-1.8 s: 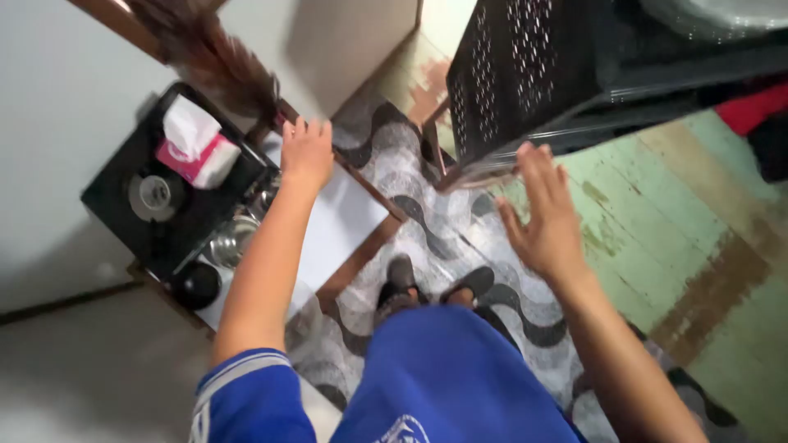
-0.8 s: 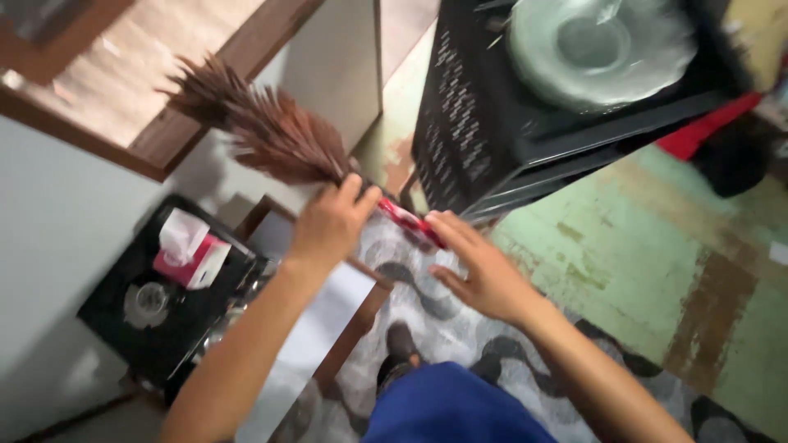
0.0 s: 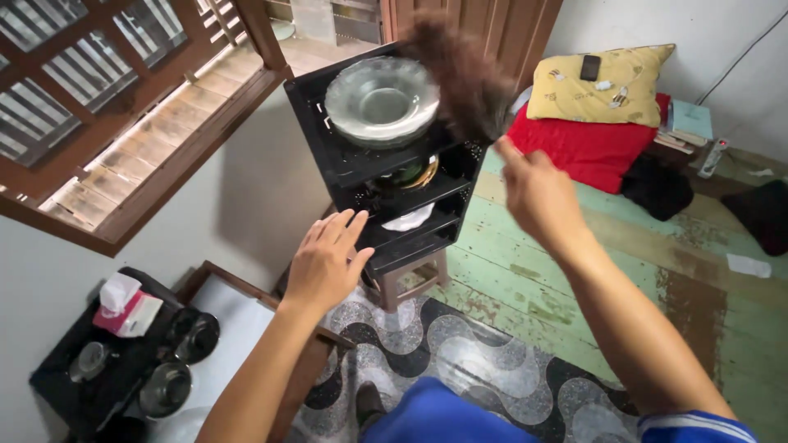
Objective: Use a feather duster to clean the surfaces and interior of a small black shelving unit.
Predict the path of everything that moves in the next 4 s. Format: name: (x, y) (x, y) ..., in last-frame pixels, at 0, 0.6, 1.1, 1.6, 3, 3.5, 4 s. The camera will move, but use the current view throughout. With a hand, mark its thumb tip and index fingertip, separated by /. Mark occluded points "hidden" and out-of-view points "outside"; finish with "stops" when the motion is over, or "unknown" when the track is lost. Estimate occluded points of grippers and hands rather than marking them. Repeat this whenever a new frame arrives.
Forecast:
brown feather duster with red handle: (474, 101) (432, 149) (389, 150) (360, 147) (410, 100) (413, 92) (404, 89)
left hand: (372, 251)/(365, 214) (384, 239)/(363, 199) (362, 202)/(341, 175) (356, 214)/(336, 190) unknown
right hand: (506, 173)/(498, 142) (500, 215)/(484, 190) (466, 218)/(450, 188) (431, 201)/(416, 173) (480, 142)/(463, 120) (481, 142)/(466, 119) (462, 156)/(443, 129)

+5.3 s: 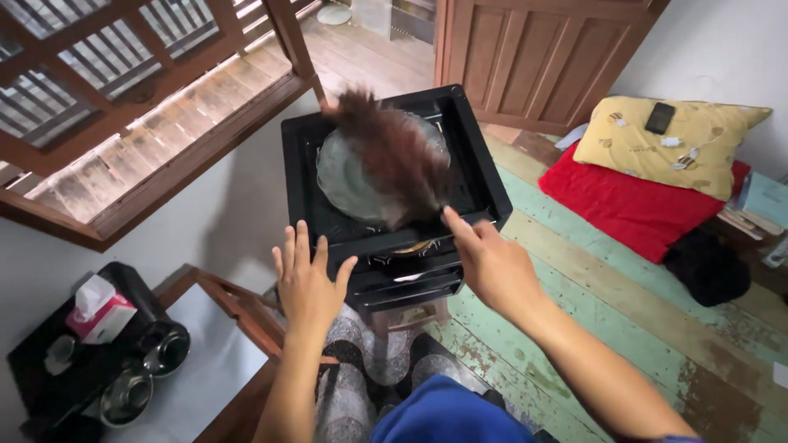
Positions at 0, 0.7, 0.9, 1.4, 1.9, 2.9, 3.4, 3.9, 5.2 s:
brown feather duster with red handle: (409, 170) (350, 195) (447, 140) (499, 156) (509, 220) (495, 184) (485, 264) (412, 211) (398, 159)
left hand: (358, 258)/(323, 240) (359, 258)/(320, 239) (357, 256)/(317, 231) (343, 209)/(316, 190) (361, 219)/(328, 196) (439, 257)/(430, 222) (427, 256)/(427, 223) (387, 281)/(366, 246) (312, 292)/(310, 283)
right hand: (459, 250)/(442, 216) (431, 248)/(410, 218) (489, 218)/(477, 187) (534, 243)/(533, 212) (517, 271)/(525, 246) (504, 254)/(509, 227) (496, 306)/(499, 286) (505, 269)/(486, 241) (443, 233)/(434, 203)

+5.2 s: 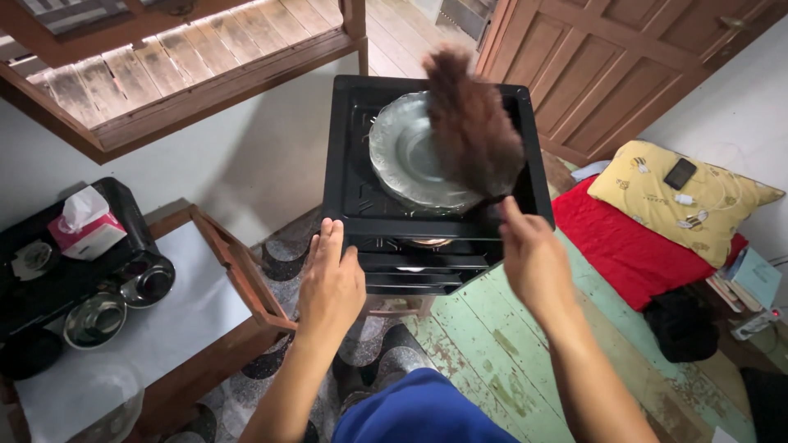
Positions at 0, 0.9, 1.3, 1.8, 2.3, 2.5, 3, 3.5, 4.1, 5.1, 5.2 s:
brown feather duster with red handle: (478, 145) (419, 190) (478, 158) (396, 199) (317, 199) (279, 195) (345, 281) (343, 191) (344, 208) (389, 273) (398, 294)
left hand: (354, 258)/(353, 248) (356, 261)/(354, 256) (358, 261)/(355, 254) (369, 266)/(360, 255) (389, 288)/(387, 270) (350, 261)/(348, 248) (365, 321)/(354, 302) (354, 258)/(339, 225) (340, 249)/(343, 237) (388, 397)/(365, 341) (401, 425)/(375, 376)
right hand: (503, 232)/(501, 199) (484, 279)/(476, 231) (499, 267)/(497, 225) (461, 298)/(453, 259) (399, 303)/(377, 273) (374, 289)/(363, 252) (420, 270)/(413, 233) (421, 265)/(418, 230) (414, 266)/(408, 230) (409, 419)/(392, 374) (403, 434)/(384, 397)

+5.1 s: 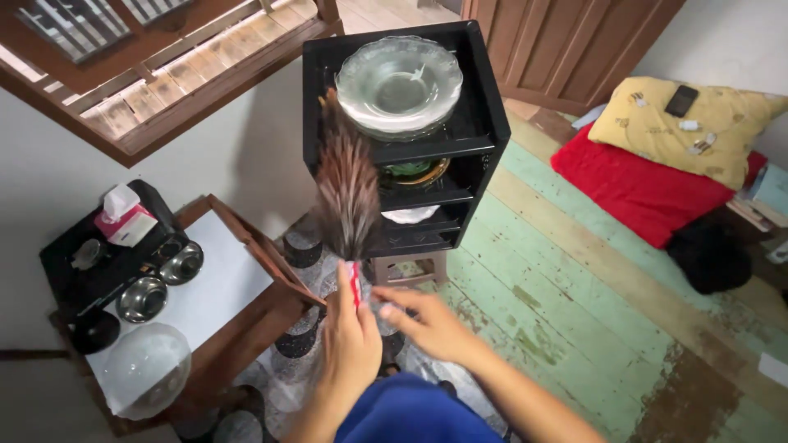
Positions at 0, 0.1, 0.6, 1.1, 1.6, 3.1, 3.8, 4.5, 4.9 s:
brown feather duster with red handle: (348, 199) (359, 217) (427, 133) (391, 134) (379, 93) (445, 120) (350, 104) (437, 81) (421, 94)
left hand: (365, 303)/(339, 261) (379, 326)/(352, 289) (394, 241)/(390, 208) (343, 191)/(339, 158) (347, 190)/(336, 159) (365, 193)/(343, 163) stops
right hand: (380, 313)/(369, 288) (377, 327)/(364, 307) (481, 218)/(479, 189) (452, 191)/(442, 168) (420, 165)/(415, 136) (493, 189)/(485, 161) (406, 161)/(395, 135) (458, 160)/(458, 128) (454, 175)/(452, 142)

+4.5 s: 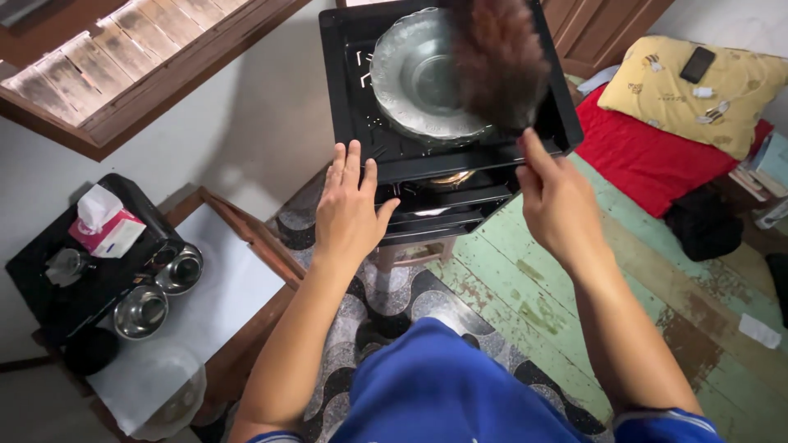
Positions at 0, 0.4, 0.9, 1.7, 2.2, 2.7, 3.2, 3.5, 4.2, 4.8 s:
brown feather duster with red handle: (505, 71) (481, 86) (477, 77) (469, 92) (573, 109) (586, 111) (583, 94) (566, 99) (589, 111) (572, 114)
left hand: (397, 203)/(371, 163) (398, 204)/(373, 164) (397, 204)/(373, 163) (397, 205)/(377, 162) (414, 205)/(384, 155) (517, 208)/(498, 151) (523, 214)/(500, 157) (525, 216)/(500, 161) (508, 218)/(487, 160) (452, 221)/(434, 163)
right hand: (523, 171)/(524, 132) (515, 189)/(516, 148) (513, 183)/(509, 141) (508, 198)/(506, 158) (593, 215)/(592, 180) (629, 201)/(618, 168) (632, 180)/(621, 145) (623, 173)/(613, 143) (631, 188)/(630, 156) (602, 198)/(599, 164)

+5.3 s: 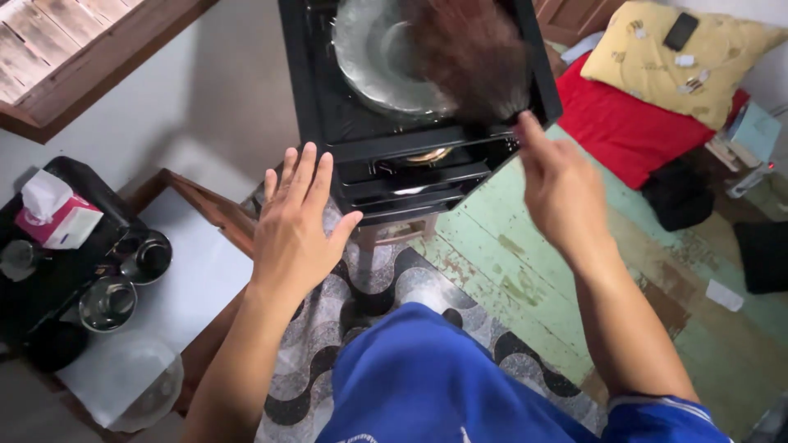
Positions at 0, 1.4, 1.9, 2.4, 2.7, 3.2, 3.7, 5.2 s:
brown feather duster with red handle: (483, 64) (382, 192) (466, 168) (454, 172) (476, 170) (419, 216) (461, 206) (497, 182)
left hand: (358, 215)/(328, 157) (350, 202)/(337, 164) (345, 200)/(332, 166) (346, 200)/(335, 163) (346, 199)/(335, 163) (351, 196)/(339, 161) (357, 195)/(347, 157) (476, 179)/(477, 124)
right hand: (522, 155)/(519, 119) (408, 257)/(405, 225) (467, 228)/(472, 196) (457, 227)/(461, 200) (484, 227)/(492, 203) (458, 284)/(462, 254) (471, 256)/(472, 236) (512, 224)/(508, 214)

